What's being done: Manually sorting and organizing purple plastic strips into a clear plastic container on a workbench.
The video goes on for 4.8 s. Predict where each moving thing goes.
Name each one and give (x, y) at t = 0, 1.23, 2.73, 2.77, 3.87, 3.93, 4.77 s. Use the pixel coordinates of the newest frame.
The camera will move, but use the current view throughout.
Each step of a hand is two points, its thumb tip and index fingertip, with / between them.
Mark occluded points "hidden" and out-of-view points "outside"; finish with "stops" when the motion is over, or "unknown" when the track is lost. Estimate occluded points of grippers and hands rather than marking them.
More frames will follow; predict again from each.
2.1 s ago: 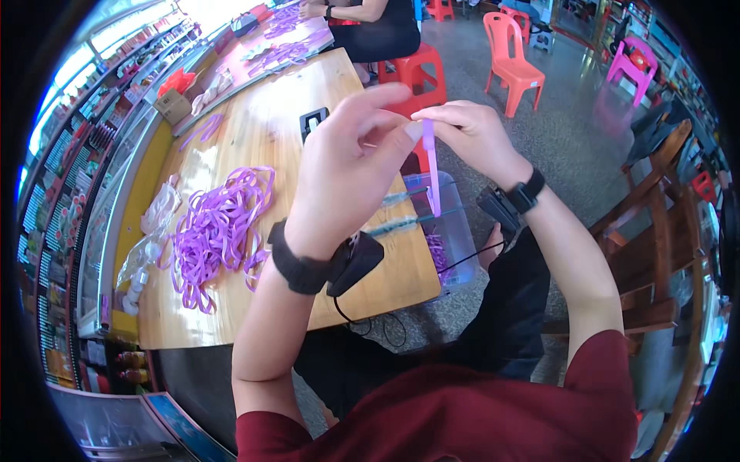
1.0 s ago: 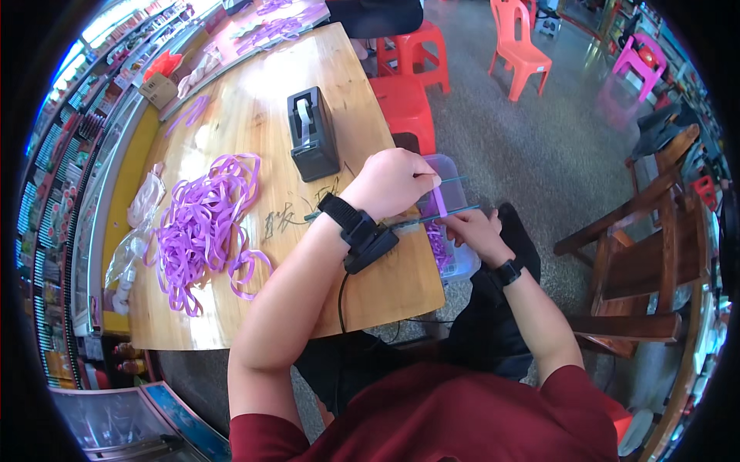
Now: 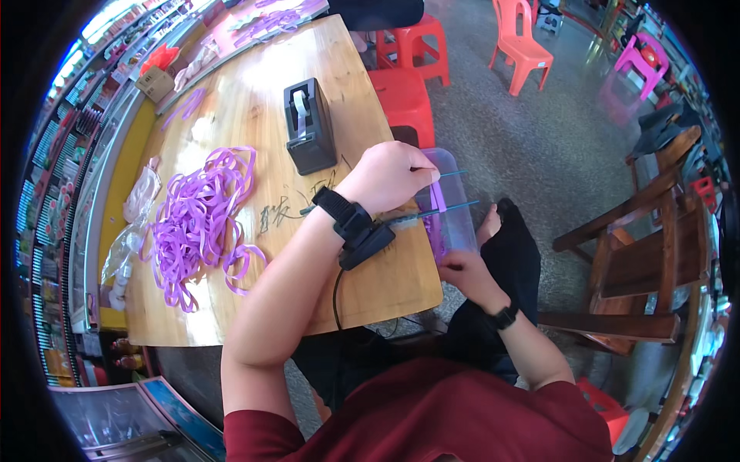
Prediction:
purple plastic strip: (437, 214) (449, 213) (443, 196) stops
left hand: (434, 176)/(430, 173) (429, 175)/(426, 172) (434, 174)/(429, 175) (433, 174)/(428, 176) (435, 176)/(425, 176) (435, 176)/(425, 177) (430, 179)/(424, 191)
right hand: (438, 272)/(438, 270) (469, 257)/(467, 235) (448, 162)/(437, 167) (451, 169)/(439, 169) (451, 213)/(436, 217) (449, 213)/(436, 218) (446, 217)/(443, 222)

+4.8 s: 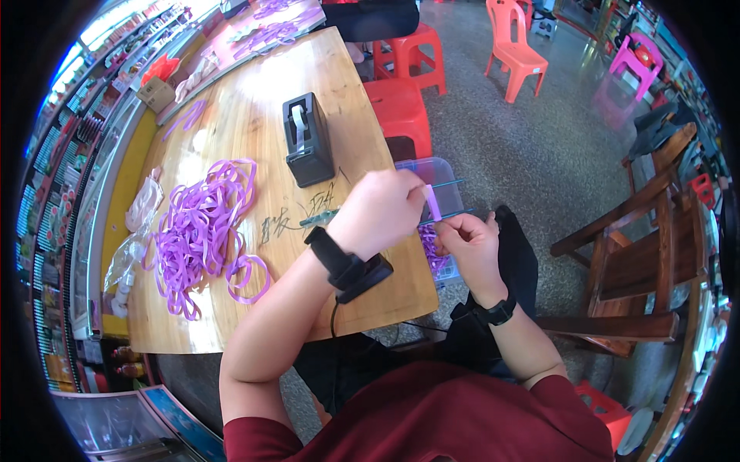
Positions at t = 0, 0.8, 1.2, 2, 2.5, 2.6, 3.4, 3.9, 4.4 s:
piece of clear tape: hidden hidden hidden (298, 124) (320, 167) (329, 185) (434, 198) stops
left hand: (422, 190)/(417, 202) (435, 220)/(435, 236) (444, 222)/(449, 240) (455, 219)/(458, 245) (458, 219)/(457, 245) (456, 220)/(456, 246) (445, 231)/(445, 223) stops
right hand: (439, 226)/(437, 231) (477, 191)/(466, 205) (331, 132)/(339, 137) (306, 125)/(313, 131) (323, 172)/(334, 178) (327, 178)/(338, 185) (441, 199)/(442, 194) (441, 201)/(444, 190) (440, 198)/(454, 177)

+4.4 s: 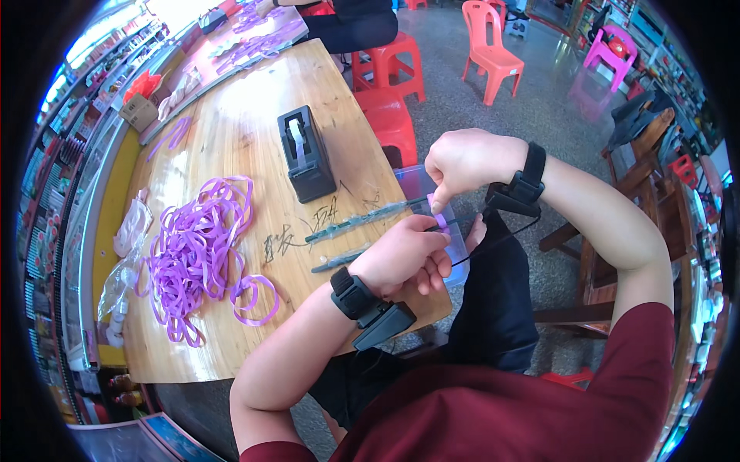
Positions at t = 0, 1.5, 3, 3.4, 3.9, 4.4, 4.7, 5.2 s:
right hand: (442, 206)/(453, 184) (444, 204)/(444, 210) (441, 202)/(448, 203) (441, 206)/(452, 205) (461, 200)/(467, 192) (446, 211)/(436, 215) (452, 202)/(433, 197) (454, 200)/(429, 213)

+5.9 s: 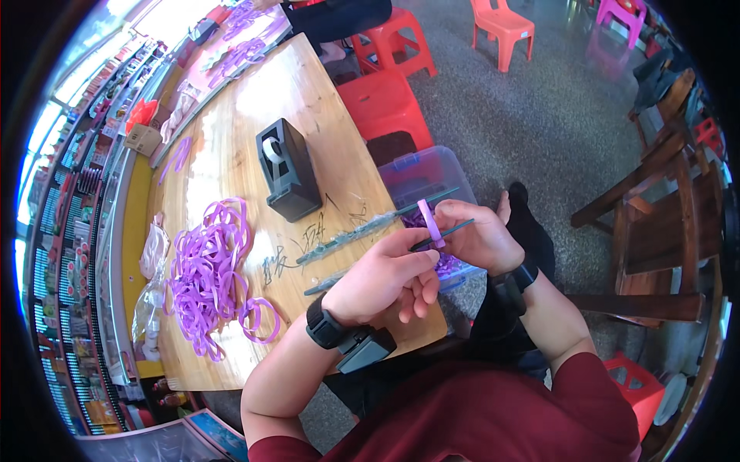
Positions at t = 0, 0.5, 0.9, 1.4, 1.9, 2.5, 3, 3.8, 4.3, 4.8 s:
purple plastic strip: (431, 223) (431, 222) (430, 221) (430, 219) (432, 217) (432, 219) (430, 217) (470, 267) (470, 294) hidden
left hand: (434, 252)/(440, 240) (435, 253)/(441, 243) (436, 252)/(442, 239) (440, 254)/(442, 237) (443, 254)/(445, 237) (442, 254)/(438, 236) (441, 253)/(444, 238) (457, 241)/(470, 245) (445, 237)/(460, 239) (444, 237)/(461, 241)
right hand: (448, 204)/(435, 210) (432, 218)/(416, 222) (444, 201)/(420, 216) (462, 204)/(458, 213) (440, 214)/(450, 214) (444, 207)/(443, 211) (428, 218)/(434, 225) (479, 262)/(465, 271) (481, 303)/(483, 307) (479, 273)/(479, 264)

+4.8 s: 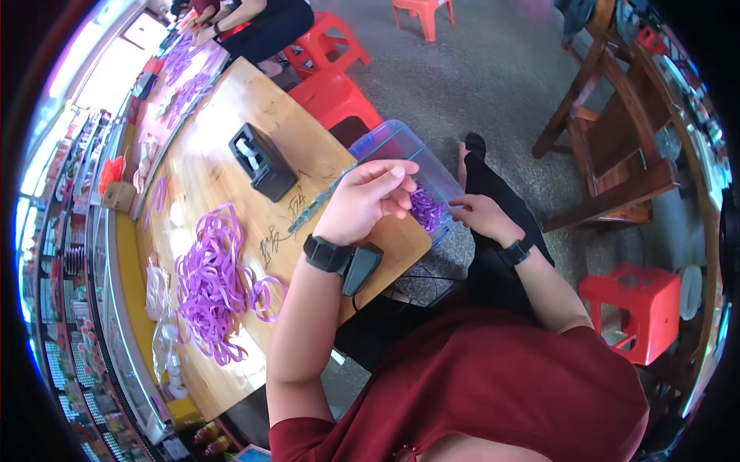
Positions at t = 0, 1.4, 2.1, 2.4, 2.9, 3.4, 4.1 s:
purple plastic strip: (267, 299) (267, 299) (267, 299) (267, 299) (267, 299) (270, 299) (424, 226)
left hand: (398, 170)/(415, 171) (363, 331)/(371, 325) (389, 344)/(382, 332) (396, 348)/(394, 338) (391, 342)/(384, 329) (294, 314)/(286, 311) (403, 275)/(403, 266)
right hand: (451, 210)/(449, 204) (488, 279)/(479, 271) (497, 297)/(487, 290) (489, 290)/(483, 286) (477, 270)/(472, 265) (482, 258)/(471, 247) (458, 185)/(433, 178)

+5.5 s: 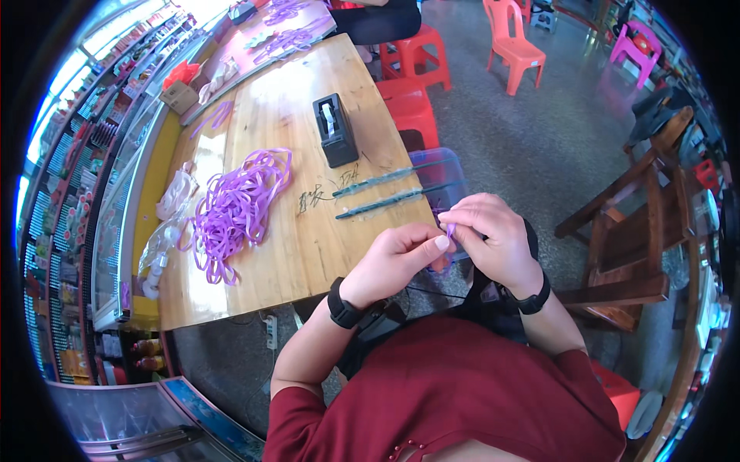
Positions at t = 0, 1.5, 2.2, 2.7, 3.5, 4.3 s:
purple plastic strip: (449, 234) (447, 209) (475, 217) (469, 226) (472, 218) (482, 203)
left hand: (444, 240)/(450, 251) (434, 179)/(439, 147) (469, 227)/(475, 225) (469, 224)/(469, 234) (471, 220)/(468, 217) (476, 229)/(477, 219)
right hand: (457, 225)/(449, 217) (461, 255)/(458, 250) (484, 200)/(472, 186) (483, 220)/(476, 210) (477, 221)/(475, 212) (486, 178)/(480, 168)

